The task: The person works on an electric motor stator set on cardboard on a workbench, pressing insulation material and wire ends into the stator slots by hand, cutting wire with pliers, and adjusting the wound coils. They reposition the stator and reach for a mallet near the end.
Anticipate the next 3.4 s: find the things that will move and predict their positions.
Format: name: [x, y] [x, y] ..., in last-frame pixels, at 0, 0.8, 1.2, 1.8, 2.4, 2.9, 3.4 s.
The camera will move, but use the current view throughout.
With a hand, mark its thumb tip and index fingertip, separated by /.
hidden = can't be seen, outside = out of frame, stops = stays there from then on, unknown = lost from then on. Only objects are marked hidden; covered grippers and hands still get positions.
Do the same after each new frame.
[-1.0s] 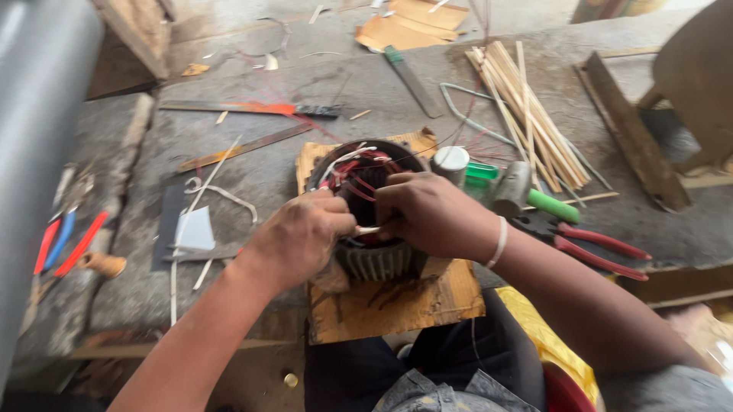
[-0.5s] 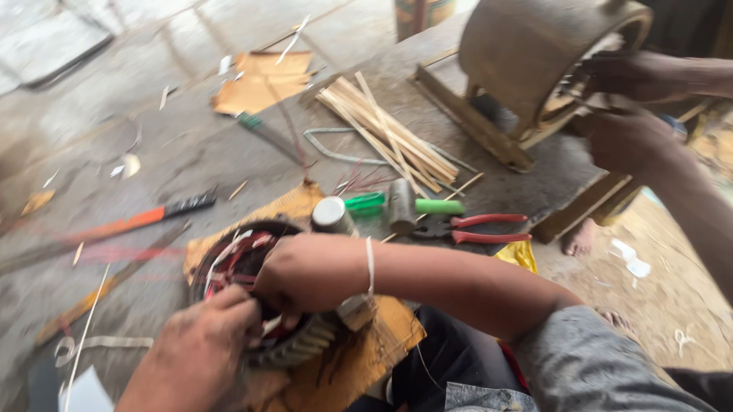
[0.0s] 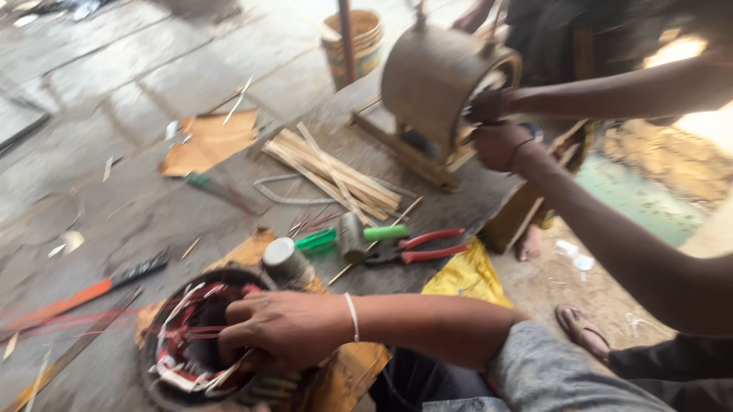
electric motor stator: [212, 338] [225, 339] [225, 339] [225, 339] [237, 332] [232, 337] [232, 337]
stained corrugated cardboard sheet: [315, 372] [315, 372] [315, 372] [315, 372] [288, 384] [290, 371] [290, 371]
mallet with green handle: [364, 236] [364, 236] [362, 235] [369, 236] [369, 236] [382, 246] [365, 210]
red-handled cutting pliers: [415, 248] [415, 248] [415, 248] [415, 248] [415, 248] [428, 234] [406, 204]
left hand: [251, 411]/[221, 379] outside outside outside [108, 374]/[103, 358] outside outside
right hand: [247, 378]/[234, 360] [310, 289]/[305, 276] [353, 256]/[345, 243] [220, 199]/[194, 232] [284, 253]/[269, 274] [377, 266]/[371, 232] [360, 227]/[361, 198]

